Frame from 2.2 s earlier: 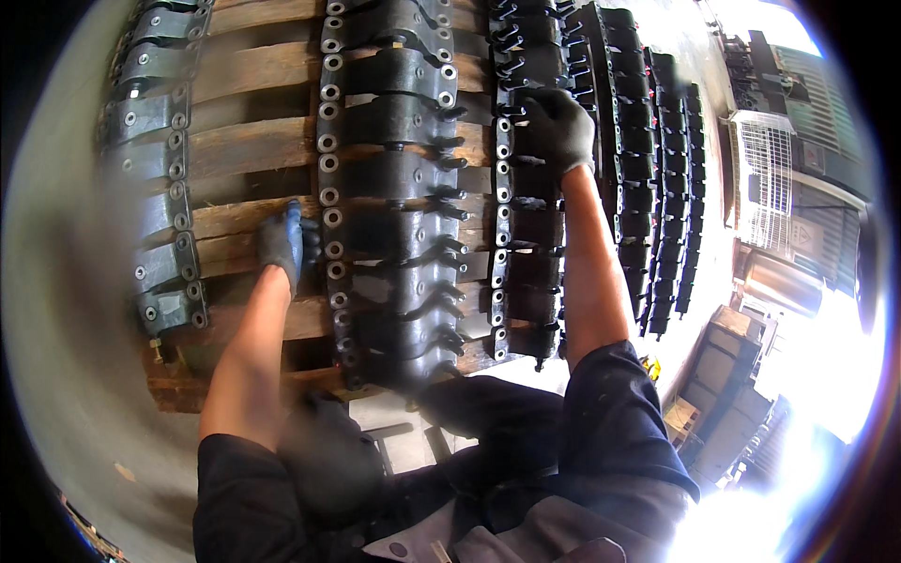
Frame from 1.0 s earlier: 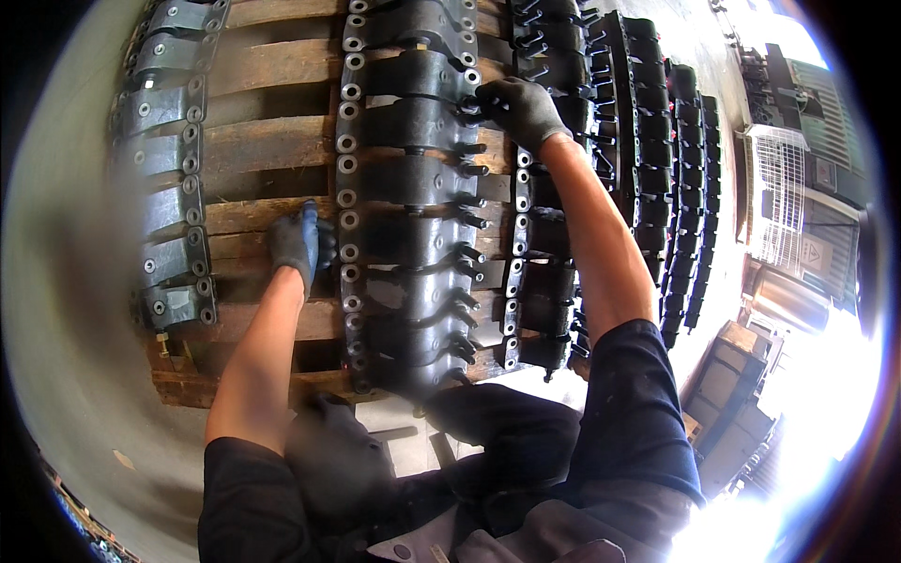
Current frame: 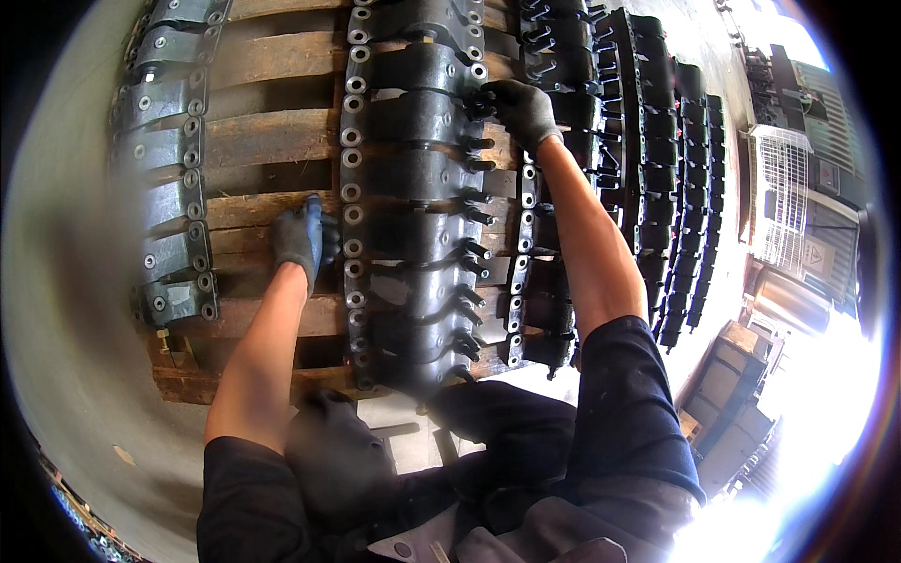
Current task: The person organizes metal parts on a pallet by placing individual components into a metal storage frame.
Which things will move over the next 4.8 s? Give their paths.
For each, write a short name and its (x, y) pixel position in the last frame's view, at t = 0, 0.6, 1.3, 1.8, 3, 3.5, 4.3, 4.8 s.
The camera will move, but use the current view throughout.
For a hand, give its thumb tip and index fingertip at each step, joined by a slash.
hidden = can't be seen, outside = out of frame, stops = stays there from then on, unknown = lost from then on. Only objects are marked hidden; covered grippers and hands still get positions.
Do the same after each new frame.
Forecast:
black rubber plug: hidden (547, 82) (484, 69) stops
right hand: (488, 97)/(485, 92) (543, 88)/(563, 81) (488, 66)/(490, 59) (488, 69)/(488, 59) (495, 41)/(497, 39) (484, 51)/(491, 40) (548, 32)/(554, 22) (538, 38)/(560, 36)

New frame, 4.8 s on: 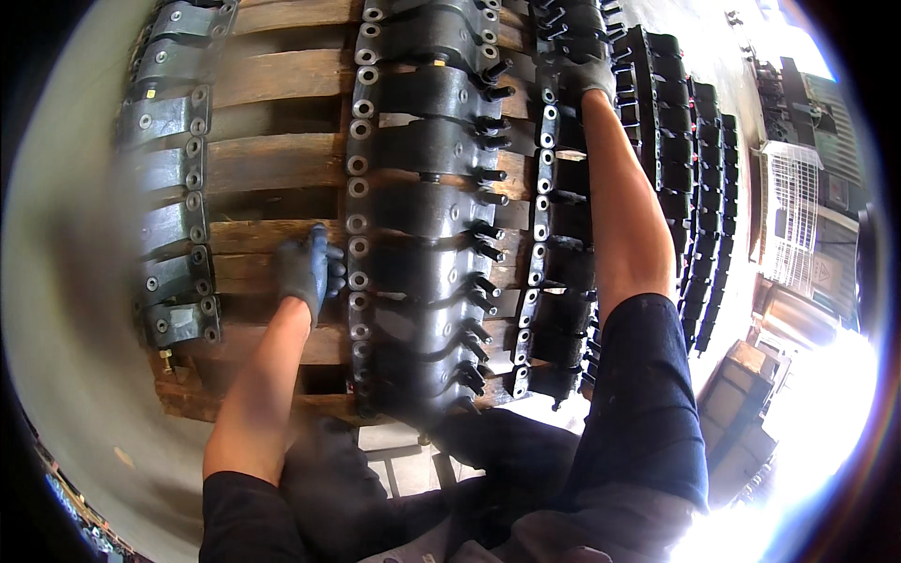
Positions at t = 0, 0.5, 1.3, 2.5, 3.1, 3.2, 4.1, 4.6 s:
left hand: (320, 222)/(333, 254) (317, 224)/(333, 257) (321, 224)/(335, 256) (317, 225)/(331, 258) (318, 225)/(332, 259) (319, 224)/(333, 257) (292, 219)/(305, 243) (267, 220)/(288, 233)
right hand: (551, 58)/(573, 55) (503, 35)/(503, 33) (487, 47)/(497, 41) (501, 25)/(508, 26) (490, 25)/(502, 21) (491, 28)/(505, 23) (723, 182)/(720, 171) (578, 376)/(603, 363)

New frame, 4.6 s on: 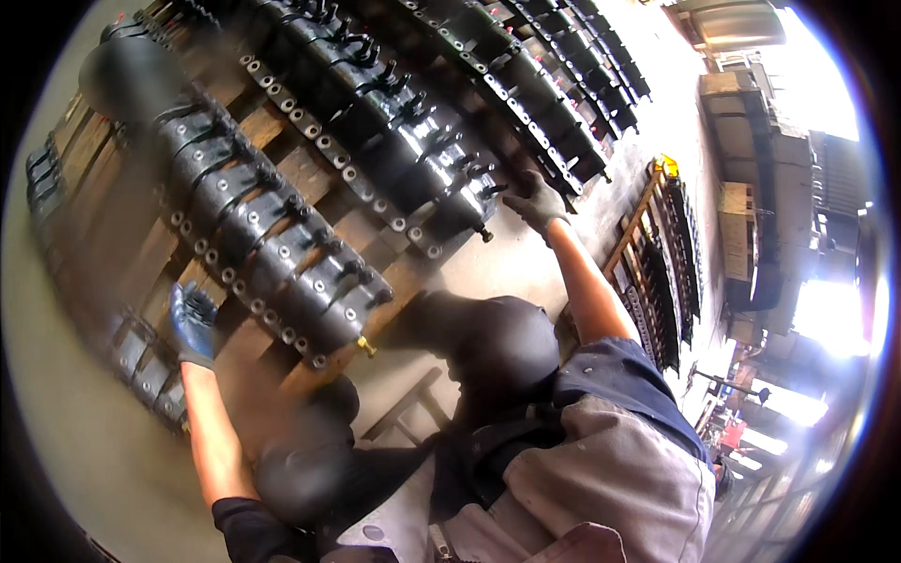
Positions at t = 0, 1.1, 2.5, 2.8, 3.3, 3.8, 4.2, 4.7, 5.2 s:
black rubber plug: hidden hidden hidden hidden hidden hidden (438, 189) (303, 342) (305, 343)
left hand: (175, 287)/(191, 284) (540, 430)/(529, 418) (539, 448)/(520, 431) (544, 451)/(529, 432) (570, 455)/(550, 449) (561, 437)/(540, 431) (550, 427)/(539, 409) (543, 437)/(537, 416) (530, 444)/(524, 435)
right hand: (506, 201)/(528, 173) (329, 356)/(330, 339) (318, 346)/(315, 340) (336, 368)/(315, 344) (517, 156)/(533, 137) (501, 154)/(514, 147) (448, 182)/(445, 168) (312, 343)/(307, 321) (308, 333)/(304, 323)

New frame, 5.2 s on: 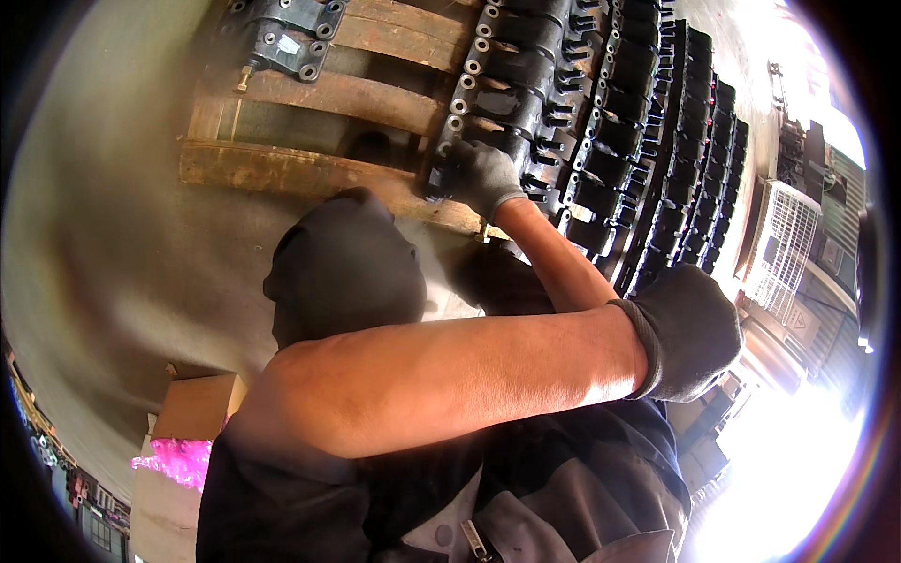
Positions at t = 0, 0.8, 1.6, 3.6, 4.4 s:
left hand: (697, 357)/(699, 348) (694, 353)/(704, 338) (680, 378)/(673, 362) (694, 358)/(696, 349) (692, 350)/(689, 334)
right hand: (449, 167)/(452, 158) (455, 163)/(449, 156) (589, 167)/(593, 137) (453, 168)/(449, 148) (449, 168)/(435, 145)

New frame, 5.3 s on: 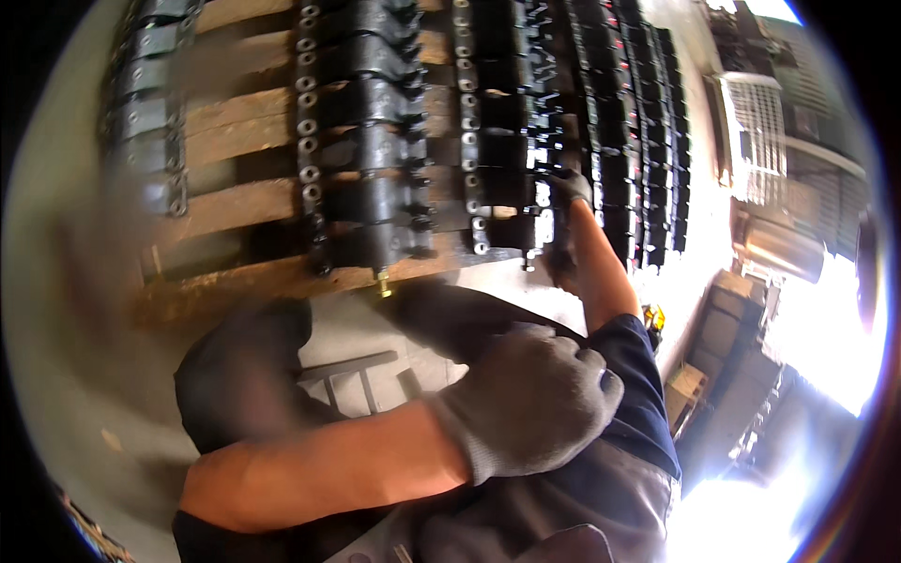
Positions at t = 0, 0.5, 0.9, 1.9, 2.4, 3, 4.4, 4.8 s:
black rubber plug: hidden (519, 168) (314, 190) (315, 187) (316, 181) (310, 193) stops
left hand: (598, 405)/(584, 392) (599, 383)/(598, 357) (626, 378)/(627, 361) (629, 379)/(632, 356) (610, 380)/(616, 352) (610, 424)/(603, 401) (630, 353)/(634, 328) (634, 374)/(630, 352)
right hand: (543, 174)/(557, 173) (523, 168)/(527, 158) (323, 198)/(332, 176) (325, 189)/(329, 180) (332, 190)/(325, 178) (580, 155)/(591, 149) (328, 178)/(322, 162) (333, 171)/(321, 161)

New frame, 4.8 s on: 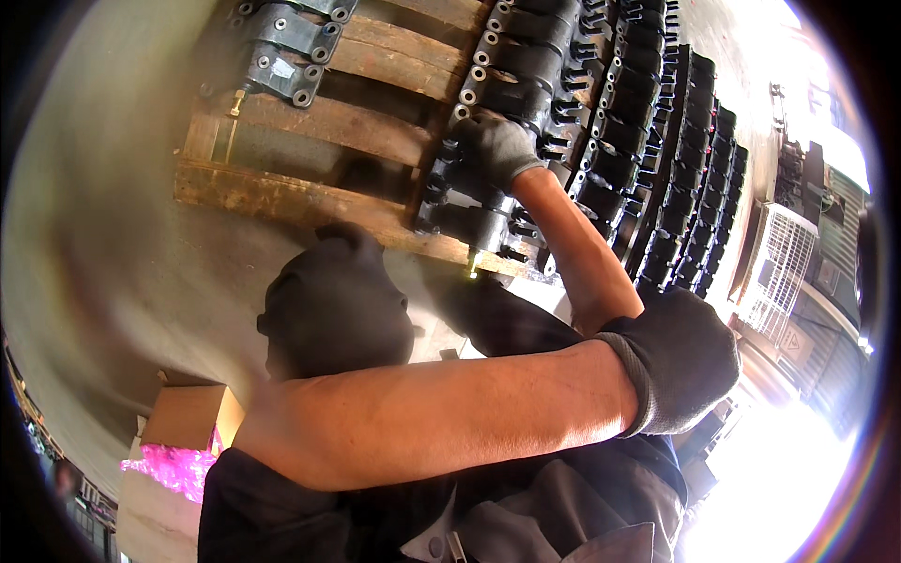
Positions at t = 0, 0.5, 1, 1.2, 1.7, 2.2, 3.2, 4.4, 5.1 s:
black rubber plug: hidden hidden hidden hidden hidden (635, 209) (489, 102) (516, 100) (627, 150)
left hand: (691, 390)/(692, 375) (690, 383)/(695, 365) (695, 375)/(695, 353) (696, 384)/(697, 362) (673, 399)/(686, 375) (660, 387)/(676, 362) (690, 362)/(690, 347) (706, 359)/(703, 338) (658, 390)/(669, 370)
right hand: (469, 148)/(461, 133) (466, 152)/(458, 142) (448, 149)/(439, 133) (466, 142)/(457, 116) (642, 207)/(650, 209) (613, 202)/(620, 205) (475, 116)/(477, 107) (462, 119)/(460, 105) (634, 206)/(639, 205)

